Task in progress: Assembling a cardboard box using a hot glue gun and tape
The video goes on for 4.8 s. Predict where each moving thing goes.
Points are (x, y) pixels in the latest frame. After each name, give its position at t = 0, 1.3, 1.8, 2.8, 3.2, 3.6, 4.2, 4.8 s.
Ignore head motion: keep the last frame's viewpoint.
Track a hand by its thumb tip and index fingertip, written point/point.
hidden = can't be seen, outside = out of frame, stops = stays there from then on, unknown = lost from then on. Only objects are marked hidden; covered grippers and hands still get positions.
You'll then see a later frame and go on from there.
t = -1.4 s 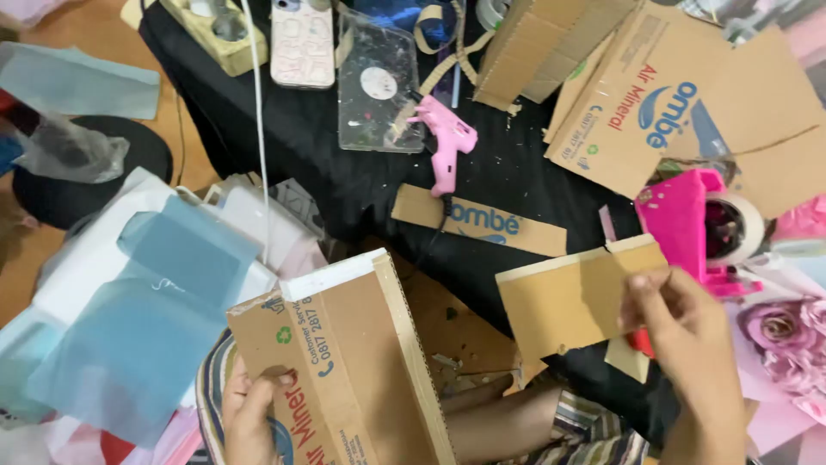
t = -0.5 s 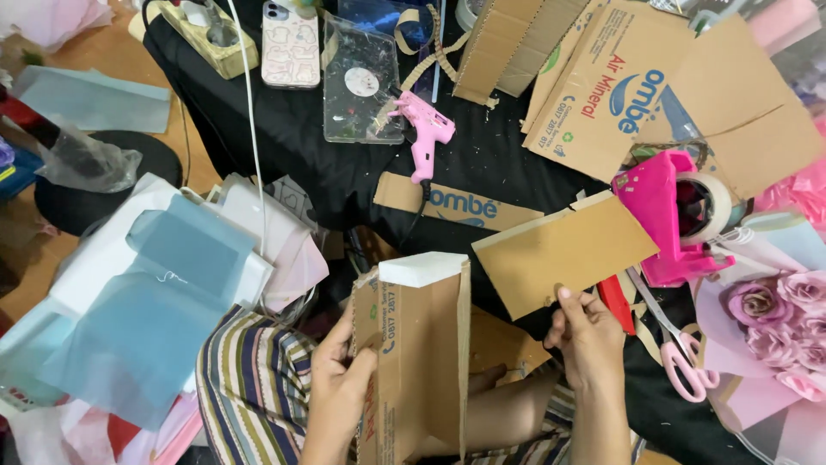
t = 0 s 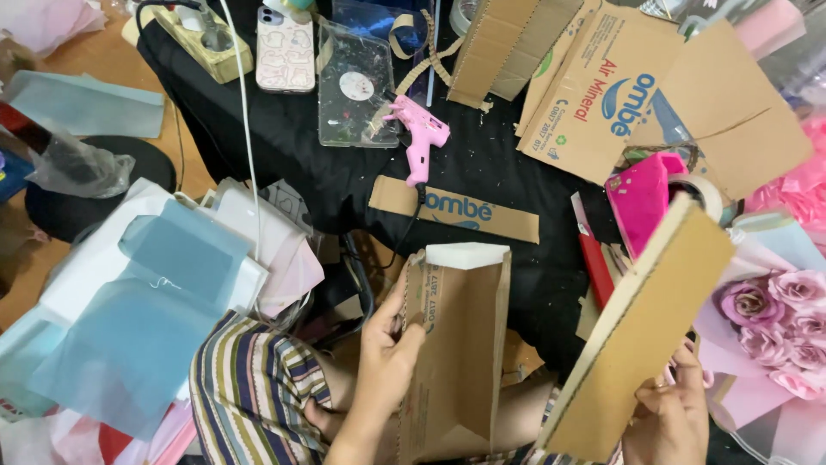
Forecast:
folded cardboard box with white foam end: (452, 351) (476, 316) (486, 311) (497, 322) (487, 323) (472, 328) (478, 324) (469, 331)
plain rectangular cardboard panel: (639, 333) (540, 347) (551, 355) (546, 353) (533, 350) (516, 350) (499, 355) (477, 350)
left hand: (419, 328)/(412, 262) (463, 320)/(447, 248) (480, 317)/(467, 249) (492, 296)/(493, 257) (479, 293)/(478, 251) (462, 294)/(461, 257) (463, 350)/(445, 306) (449, 358)/(426, 304)
right hand: (646, 398)/(665, 341) (536, 384)/(598, 339) (543, 393)/(607, 352) (538, 387)/(597, 346) (526, 381)/(581, 341) (514, 386)/(565, 339) (499, 388)/(538, 349) (485, 382)/(518, 337)

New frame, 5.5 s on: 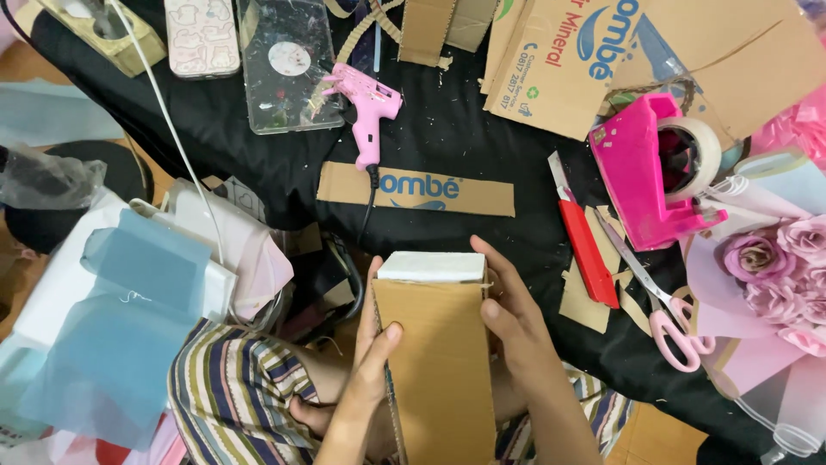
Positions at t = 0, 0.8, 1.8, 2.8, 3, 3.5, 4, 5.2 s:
folded cardboard box with white foam end: (435, 355) (462, 353) (482, 361) (491, 362) (491, 366) (464, 364) (437, 342) (417, 306)
plain rectangular cardboard panel: (436, 372) (467, 375) (488, 378) (494, 387) (494, 389) (465, 387) (420, 352) (410, 326)
left hand: (397, 324)/(375, 261) (439, 323)/(422, 270) (397, 313)/(409, 245) (452, 359)/(464, 298) (450, 360)/(462, 305) (407, 311)/(434, 279) (328, 265)/(361, 242) (282, 322)/(302, 271)
right hand: (485, 301)/(474, 242) (504, 328)/(506, 250) (535, 291)/(514, 232) (555, 332)/(519, 262) (557, 339)/(523, 268) (520, 330)/(504, 260) (503, 289)/(472, 229) (539, 353)/(531, 319)

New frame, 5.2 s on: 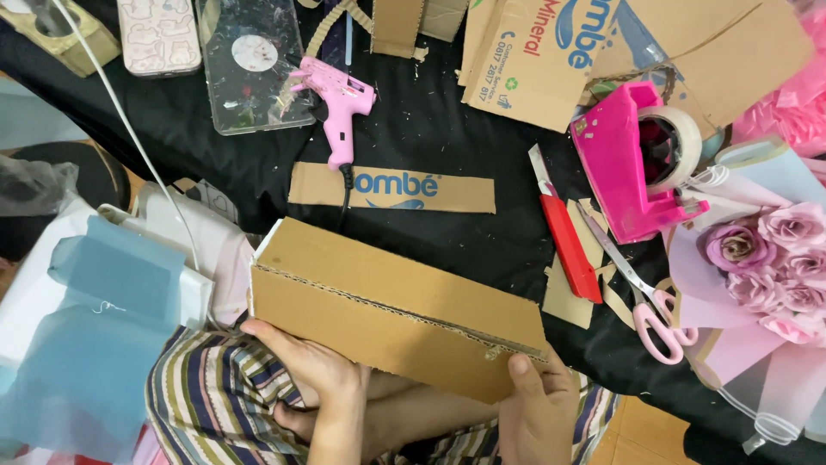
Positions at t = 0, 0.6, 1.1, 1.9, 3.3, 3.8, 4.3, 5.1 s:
folded cardboard box with white foam end: (394, 310) (399, 310) (403, 310) (428, 312) (444, 326) (464, 339) (421, 307) (396, 275)
plain rectangular cardboard panel: (387, 331) (391, 328) (396, 328) (415, 331) (424, 338) (451, 346) (406, 315) (393, 279)
left hand: (253, 333)/(275, 277) (254, 331)/(280, 279) (259, 326)/(287, 274) (275, 319)/(305, 276) (313, 255)/(345, 228) (356, 270)/(388, 248) (290, 246)/(325, 223) (266, 263)/(291, 227)
right hand: (519, 355)/(512, 318) (519, 350)/(519, 317) (524, 356)/(517, 323) (522, 362)/(538, 310) unknown

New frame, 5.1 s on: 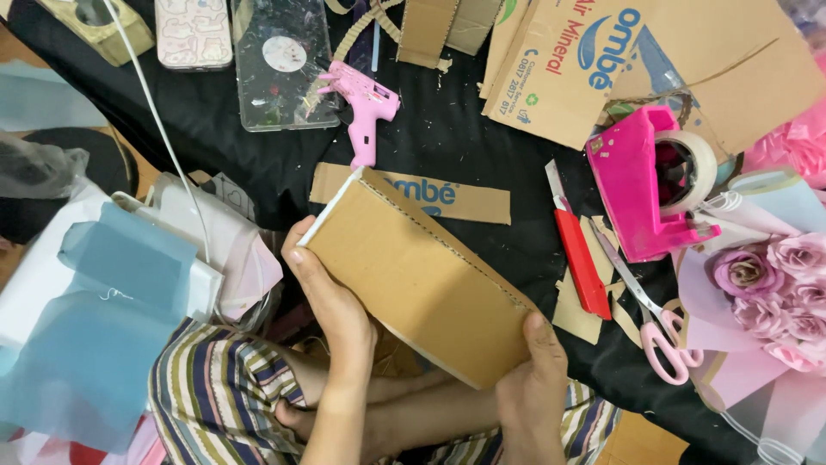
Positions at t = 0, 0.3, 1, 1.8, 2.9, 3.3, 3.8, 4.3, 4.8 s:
folded cardboard box with white foam end: (416, 278) (425, 272) (421, 283) (326, 284) (374, 301) (335, 294) (133, 256) (176, 232) (283, 215)
plain rectangular cardboard panel: (413, 282) (427, 272) (423, 272) (318, 264) (359, 266) (309, 259) (97, 240) (138, 209) (262, 187)
pink hot glue gun: (365, 103) (365, 103) (365, 103) (365, 103) (365, 103) (365, 103) (363, 103) (473, 128) (403, 341)
left hand: (294, 258)/(316, 224) (317, 269)/(285, 217) (312, 357)/(275, 284) (221, 385)/(169, 283) (256, 380)/(241, 332) (206, 386)/(167, 352) (103, 375)/(41, 366) (135, 349)/(114, 333) (211, 309)/(252, 288)
right hand: (538, 314)/(513, 295) (555, 285)/(524, 275) (522, 231)/(501, 240) (448, 241)/(434, 195) (479, 197)/(456, 181) (461, 154)/(432, 148) (342, 138)/(373, 155) (404, 185)/(410, 171) (392, 358)/(383, 335)

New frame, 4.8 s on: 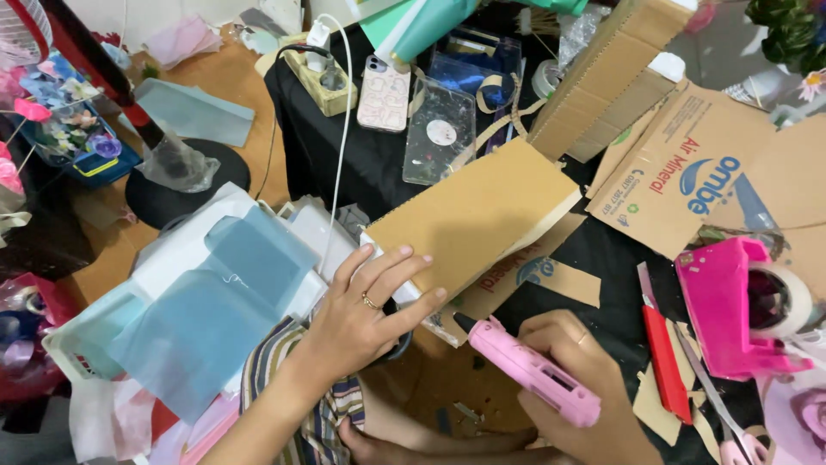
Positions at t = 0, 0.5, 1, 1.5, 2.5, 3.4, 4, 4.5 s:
folded cardboard box with white foam end: (480, 245) (501, 271) (504, 272) (504, 273) (501, 282) (496, 284) (489, 285) (480, 283)
plain rectangular cardboard panel: (472, 222) (499, 245) (500, 247) (500, 252) (497, 261) (492, 264) (484, 265) (475, 264)
pink hot glue gun: (532, 371) (534, 370) (537, 366) (573, 352) (598, 336) (617, 323) (642, 303) (639, 295)
left hand: (407, 300)/(441, 292) (430, 317)/(457, 310) (429, 321)/(455, 311) (429, 325)/(450, 312) (430, 330)/(451, 322) (423, 333)/(444, 326) (411, 339)/(433, 335) (402, 343)/(424, 336)
right hand: (526, 380)/(524, 358) (523, 374)/(522, 356) (528, 371)/(532, 357) (571, 362)/(572, 356) (597, 354)/(593, 338) (613, 346)/(617, 339) (626, 328)/(610, 282) (624, 323)/(607, 277)

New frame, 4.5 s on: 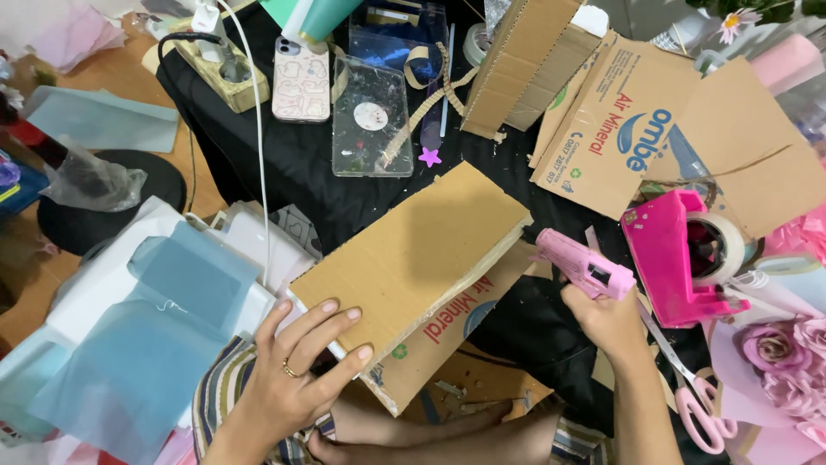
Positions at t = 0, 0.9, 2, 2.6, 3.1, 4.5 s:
folded cardboard box with white foam end: (418, 282) (378, 236) (405, 220) (226, 198) (375, 233) (541, 295)
plain rectangular cardboard panel: (410, 261) (352, 223) (380, 206) (183, 181) (346, 213) (535, 280)
pink hot glue gun: (585, 265) (521, 384) (495, 366) (499, 199) (409, 154) (409, 154)
left hand: (342, 359)/(363, 350) (368, 329)/(350, 302) (417, 306)/(416, 272) (226, 326)/(113, 321) (312, 357)/(236, 322) (448, 364)/(452, 340)
right hand: (574, 293)/(554, 249) (467, 371)/(453, 350) (481, 392)/(466, 364) (491, 234)/(495, 187) (468, 162)/(472, 150) (645, 293)/(631, 261)

